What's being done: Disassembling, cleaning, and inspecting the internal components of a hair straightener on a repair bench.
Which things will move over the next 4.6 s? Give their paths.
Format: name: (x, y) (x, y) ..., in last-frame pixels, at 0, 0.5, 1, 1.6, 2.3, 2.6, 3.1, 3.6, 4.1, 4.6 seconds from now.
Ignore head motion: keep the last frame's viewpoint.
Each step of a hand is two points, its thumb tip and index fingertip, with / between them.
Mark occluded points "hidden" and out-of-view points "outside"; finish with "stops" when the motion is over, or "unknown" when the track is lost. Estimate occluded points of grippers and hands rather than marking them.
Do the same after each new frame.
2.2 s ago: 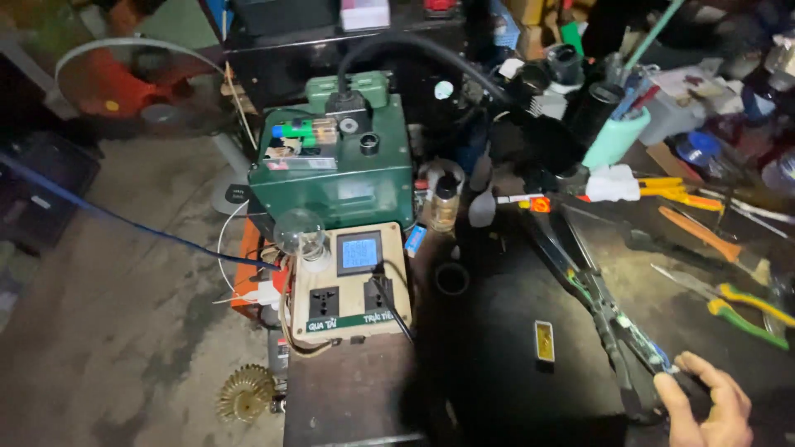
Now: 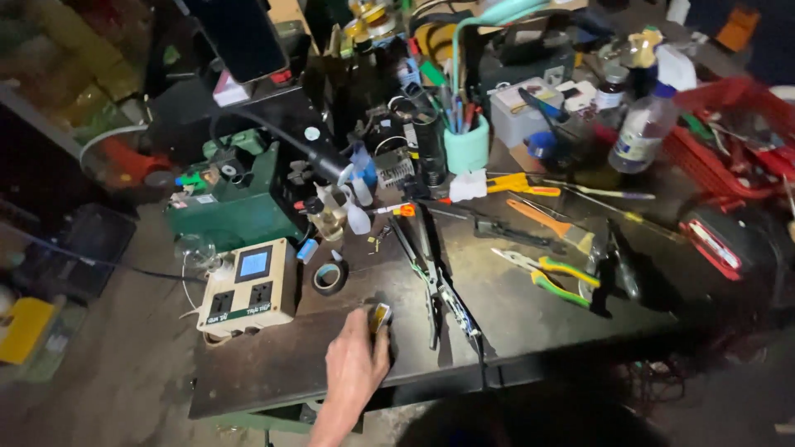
opened black hair straightener: (437, 283) (437, 283) (432, 284) (439, 281) (441, 288) (445, 291) (450, 283) (458, 297) (445, 276) (449, 262)
small open box with yellow contents: (379, 318) (341, 292) (309, 270) stops
left hand: (382, 329)/(369, 329) (310, 291)/(299, 266) (404, 286)/(411, 286) (434, 283)/(410, 296) (442, 287)/(413, 294) (440, 281)/(417, 288) (428, 264)/(424, 276) (449, 297)/(449, 302) (438, 287)/(445, 293) (442, 263)/(443, 271)

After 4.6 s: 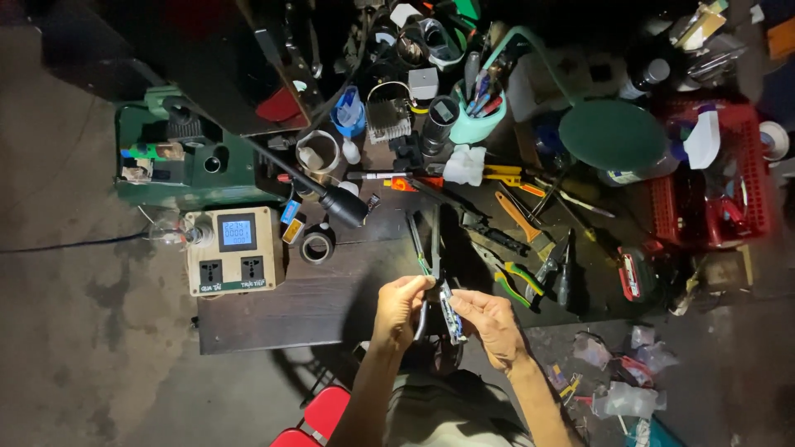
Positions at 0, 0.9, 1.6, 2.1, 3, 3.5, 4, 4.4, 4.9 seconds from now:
opened black hair straightener: (437, 276) (436, 291) (418, 305) (424, 294) stops
long black plastic straightener cover: (475, 222) (475, 222) (475, 222) (475, 222) (473, 219) (484, 249) (484, 320) (493, 353) (511, 348)
left hand: (432, 280)/(431, 284) (434, 301)/(429, 299) (426, 319)/(419, 315) (430, 305)/(420, 329) (433, 303)/(426, 300) (451, 314)/(442, 307) (494, 334)/(490, 350) (506, 368)/(493, 388) (519, 361)/(527, 369)
right hand: (451, 302)/(442, 290) (454, 319)/(450, 312) (471, 309)/(470, 301) (515, 293)/(522, 267) (494, 243)/(502, 224) (509, 299)/(513, 289) (556, 323)/(549, 322) (608, 246)/(604, 240) (540, 245)/(551, 228)

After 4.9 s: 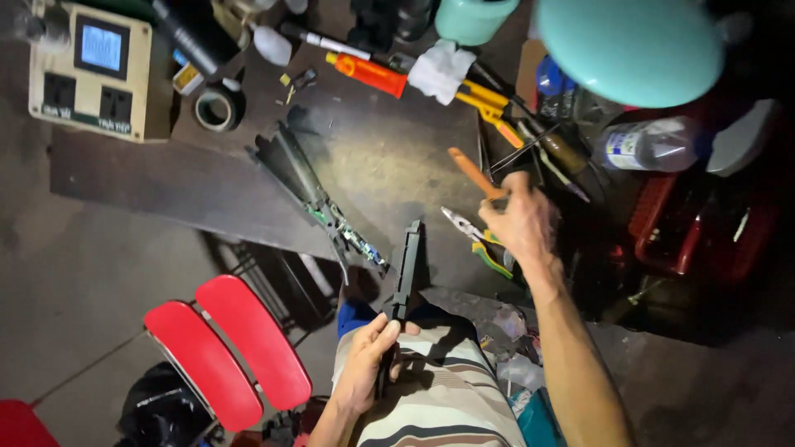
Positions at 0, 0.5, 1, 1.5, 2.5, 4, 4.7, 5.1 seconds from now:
long black plastic straightener cover: (399, 304) (390, 300) (389, 305) (392, 304) (390, 300) (389, 285) (394, 276) (337, 296)
paintbrush with orange handle: (491, 189) (464, 252) (490, 271) (421, 310) (434, 275) (434, 368) (435, 384) (469, 347)
left hand: (398, 322)/(406, 332) (391, 322)/(400, 330) (388, 324)/(383, 337) (380, 321)/(395, 305) (385, 317)/(395, 294) (375, 293)/(393, 314) (389, 299)/(394, 309) (337, 313)/(356, 277)
right hand: (485, 205)/(506, 190) (437, 241)/(449, 247) (470, 260)/(476, 262) (407, 317)/(412, 313) (411, 280)/(415, 272) (410, 355)/(408, 353) (413, 359)/(415, 351) (451, 344)/(452, 363)

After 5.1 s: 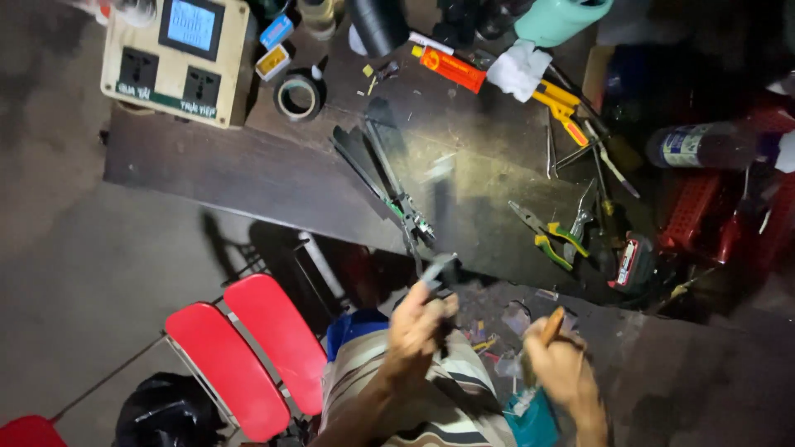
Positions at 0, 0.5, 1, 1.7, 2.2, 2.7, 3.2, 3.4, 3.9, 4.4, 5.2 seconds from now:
long black plastic straightener cover: (432, 286) (336, 306) (394, 278) (447, 266) (388, 259) (407, 249) (405, 268) (417, 259) (412, 219) stops
paintbrush with orange handle: (548, 334) (538, 172) stops
left hand: (441, 302)/(448, 267) (331, 319)/(343, 301) (417, 289)/(406, 275) (435, 272)/(431, 279) (341, 238)/(348, 249) (366, 227)/(373, 223) (373, 255)/(375, 251) (376, 243)/(373, 236) (371, 207)/(363, 204) (376, 203)/(365, 204) (367, 198)/(359, 191)
right hand: (534, 331)/(531, 350) (533, 179)/(550, 171) (460, 325)/(472, 289) (477, 307)/(487, 280) (420, 292)/(435, 273) (432, 277)/(444, 264) (441, 294)/(454, 280) (450, 280)/(459, 270) (440, 238)/(450, 226) (437, 239)/(446, 226) (429, 236)/(439, 223)

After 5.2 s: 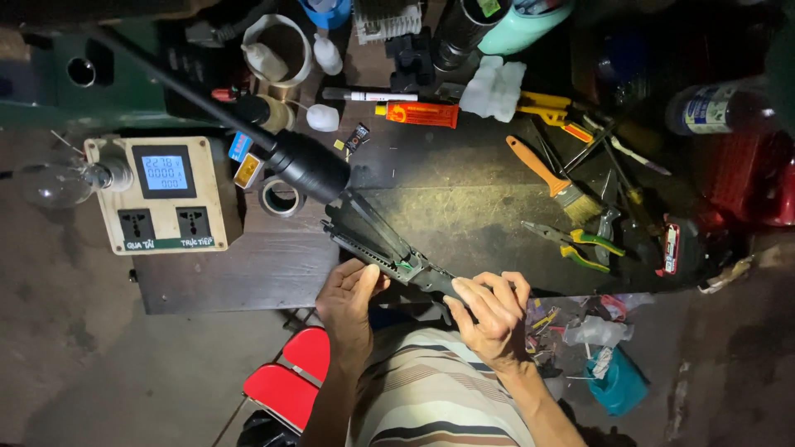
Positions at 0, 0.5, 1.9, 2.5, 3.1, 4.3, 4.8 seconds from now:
left hand: (375, 269)/(366, 261) (371, 269)/(367, 267) (338, 248)/(331, 213) (340, 242)/(327, 211) (364, 250)/(332, 209) (361, 249)/(316, 210) (347, 273)/(328, 243)
right hand: (444, 296)/(451, 283) (453, 282)/(461, 274) (461, 281)/(465, 272) (460, 279)/(463, 269) (464, 287)/(473, 268) (441, 295)/(448, 274) (414, 291)/(425, 268)

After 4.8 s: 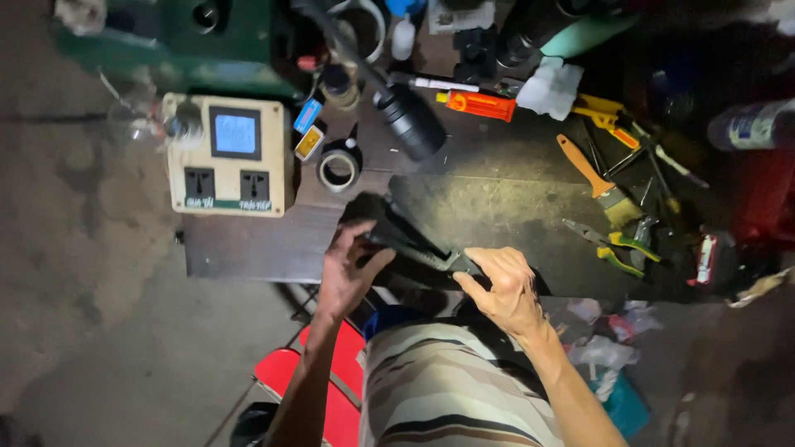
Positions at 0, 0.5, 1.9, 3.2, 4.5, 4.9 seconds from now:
opened black hair straightener: (455, 261) (468, 263) (472, 262) (464, 267) (506, 268) (541, 261)
long black plastic straightener cover: (450, 264) (465, 272) (467, 272) (458, 277) (505, 273) (542, 274)
left hand: (393, 252)/(376, 222) (390, 277)/(386, 248) (385, 265)/(394, 245) (376, 261)/(388, 248) (410, 244)/(414, 235) (449, 237)/(453, 228)
right hand: (456, 276)/(467, 255) (484, 272)/(492, 256) (478, 281)/(487, 264) (471, 285)/(477, 270) (511, 282)/(524, 265) (551, 283)/(564, 264)

